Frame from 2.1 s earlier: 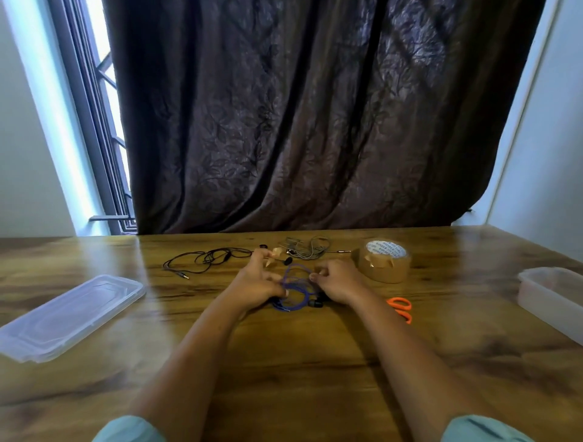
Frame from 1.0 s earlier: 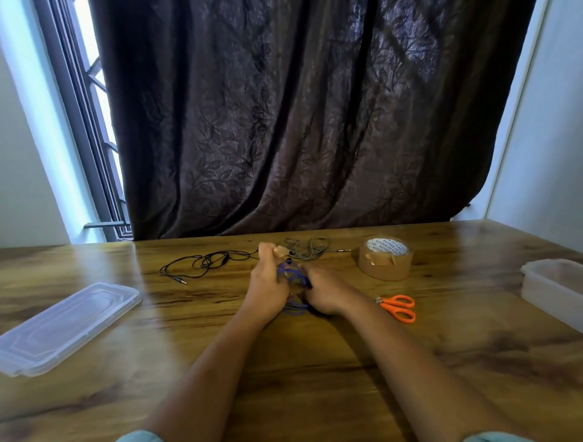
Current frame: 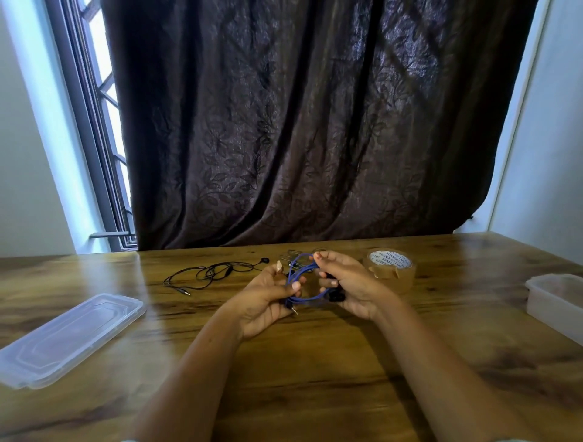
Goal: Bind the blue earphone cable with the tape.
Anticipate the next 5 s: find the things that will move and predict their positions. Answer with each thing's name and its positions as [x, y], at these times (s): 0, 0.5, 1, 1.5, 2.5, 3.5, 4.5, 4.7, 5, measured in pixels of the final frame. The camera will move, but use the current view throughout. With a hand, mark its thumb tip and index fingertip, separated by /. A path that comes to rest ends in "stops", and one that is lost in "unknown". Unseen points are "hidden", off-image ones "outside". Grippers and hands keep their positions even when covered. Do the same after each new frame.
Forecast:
blue earphone cable: [308, 283] [298, 281] [290, 279] [285, 281] [292, 286] [292, 276] [278, 273] [268, 273] [275, 278]
piece of brown tape: [279, 266] [269, 260] [265, 258] [264, 261] [276, 267] [268, 257] [249, 254] [239, 253] [247, 250]
left hand: [302, 290]/[300, 265] [287, 267]/[286, 265] [288, 271]/[281, 254] [280, 266]/[284, 260] [288, 286]/[285, 273] [288, 265]/[283, 259] [263, 254]/[264, 255] [258, 253]/[262, 249] [264, 260]/[255, 245]
right hand: [312, 258]/[306, 260] [303, 263]/[293, 260] [298, 263]/[299, 259] [296, 291]/[296, 295] [297, 296]/[298, 288] [300, 268]/[304, 242] [324, 286]/[314, 294] [311, 292]/[302, 302] [295, 277]/[282, 257]

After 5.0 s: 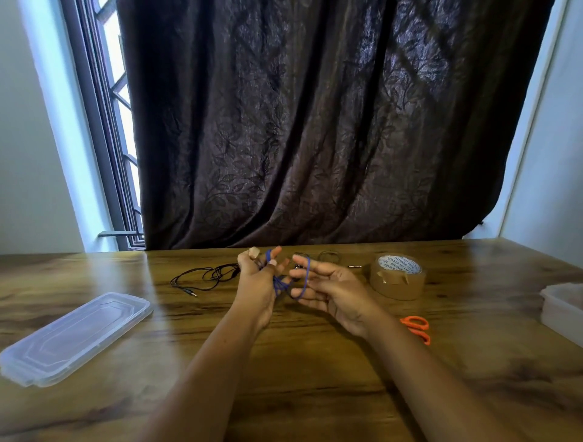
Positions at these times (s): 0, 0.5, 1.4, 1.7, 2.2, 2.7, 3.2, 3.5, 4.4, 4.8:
blue earphone cable: [282, 281] [301, 278] [308, 284] [306, 284] [314, 284] [313, 299] [316, 306] [319, 298] [307, 300] [311, 300]
piece of brown tape: [254, 252] [283, 258] [288, 255] [294, 260] [284, 266] [302, 257] [311, 269] [319, 266] [309, 276] [309, 277]
left hand: [272, 262]/[262, 247] [300, 276]/[295, 262] [299, 252]/[299, 264] [299, 258]/[300, 268] [301, 271]/[301, 266] [312, 285]/[309, 261] [314, 287]/[318, 269] [313, 284]/[322, 262] [301, 282]/[312, 269] [304, 284]/[321, 283]
right hand: [303, 281]/[290, 260] [301, 279]/[301, 266] [306, 274]/[301, 264] [309, 273]/[305, 261] [320, 267]/[312, 263] [313, 274]/[306, 275] [318, 261]/[314, 260] [327, 253]/[323, 257] [312, 288]/[307, 274] [324, 287]/[306, 273]

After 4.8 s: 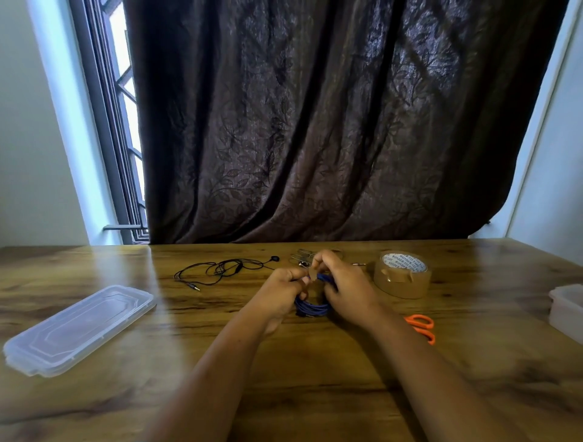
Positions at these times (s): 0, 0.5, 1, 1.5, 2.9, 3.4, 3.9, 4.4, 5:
left hand: [308, 280]/[325, 280] [315, 270]/[326, 273] [319, 278]/[327, 273] [321, 277]/[322, 268] [325, 275]/[324, 269] [318, 275]/[319, 266] [311, 272]/[317, 261] [311, 270]/[321, 256] [307, 277]/[318, 263]
right hand: [328, 284]/[310, 269] [330, 280]/[316, 263] [333, 285]/[314, 272] [331, 284]/[314, 264] [330, 278]/[317, 270] [330, 279]/[314, 266] [312, 278]/[310, 262] [311, 280]/[307, 263] [313, 280]/[313, 228]

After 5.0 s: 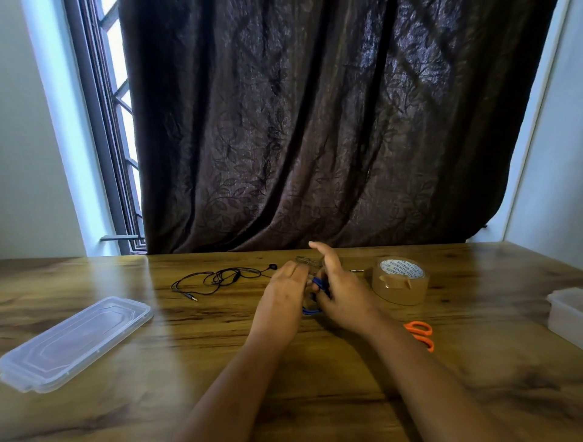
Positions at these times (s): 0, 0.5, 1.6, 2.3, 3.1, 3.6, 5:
blue earphone cable: [312, 297] [311, 302] [312, 303] [310, 302] [310, 302] [312, 299] [536, 373]
piece of brown tape: hidden [310, 284] [305, 280] [305, 280] [305, 280] [310, 278] [531, 347]
left hand: [305, 285]/[315, 271] [309, 284]/[312, 280] [300, 278]/[304, 265] [299, 278]/[299, 275] [304, 281]/[307, 275] [308, 282]/[304, 272] [460, 390]/[479, 359]
right hand: [310, 288]/[310, 236] [313, 287]/[309, 250] [305, 277]/[303, 268] [306, 278]/[301, 273] [306, 279]/[307, 279] [314, 277]/[307, 271] [533, 340]/[535, 347]

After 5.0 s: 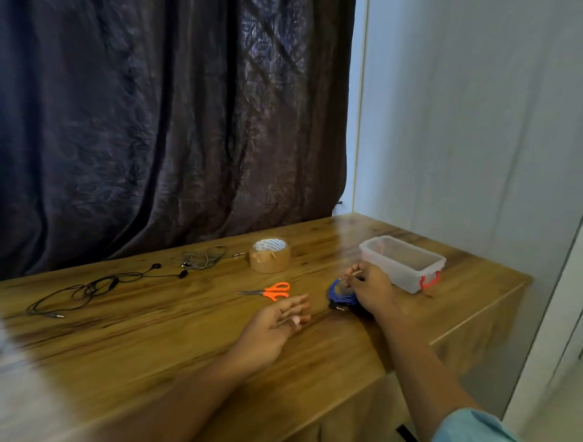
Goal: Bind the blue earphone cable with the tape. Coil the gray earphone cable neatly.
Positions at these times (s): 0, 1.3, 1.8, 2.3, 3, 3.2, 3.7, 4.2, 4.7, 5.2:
blue earphone cable: [343, 294] [332, 283] [345, 285] [318, 275] [330, 283] stops
gray earphone cable: [203, 258] [203, 258] [203, 258] [203, 258] [203, 258] [203, 258] [203, 258] [197, 271] [194, 271] [204, 271]
left hand: [297, 319]/[307, 295] [204, 283]/[210, 272] [218, 291]/[226, 277] [221, 291]/[230, 276] [222, 290]/[231, 275] [203, 285]/[212, 273] [140, 282]/[140, 273] [153, 281]/[153, 267] [176, 269]/[183, 256] [113, 250]/[129, 243]
right hand: [347, 275]/[346, 279] [238, 279]/[236, 272] [323, 290]/[327, 284] [331, 271]/[326, 262] [295, 255]/[289, 246] [220, 279]/[211, 269] [199, 275]/[197, 255] [195, 275]/[198, 274] [192, 274]/[180, 261] [201, 259]/[197, 256]

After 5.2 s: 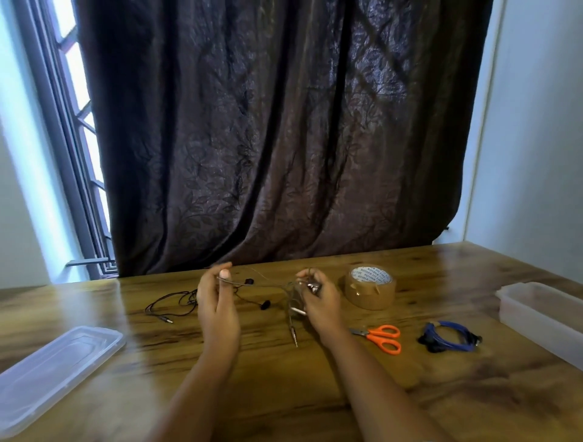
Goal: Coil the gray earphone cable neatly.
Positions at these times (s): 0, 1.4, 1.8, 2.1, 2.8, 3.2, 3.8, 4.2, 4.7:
gray earphone cable: [295, 293] [269, 284] [265, 283] [265, 286] [268, 296] [259, 299] [269, 304] [272, 305] [272, 308]
left hand: [223, 268]/[235, 261] [270, 292]/[266, 280] [264, 284]/[269, 280] [268, 288]/[268, 277] [258, 284]/[260, 284] [235, 283]/[245, 281] [255, 284]/[262, 286] stops
right hand: [298, 283]/[295, 280] [272, 282]/[270, 279] [267, 277]/[265, 285] [265, 283]/[261, 281] [266, 284]/[265, 290] [279, 277]/[283, 279] [268, 285]/[274, 288] [297, 282]/[281, 280] [309, 273]/[302, 273]

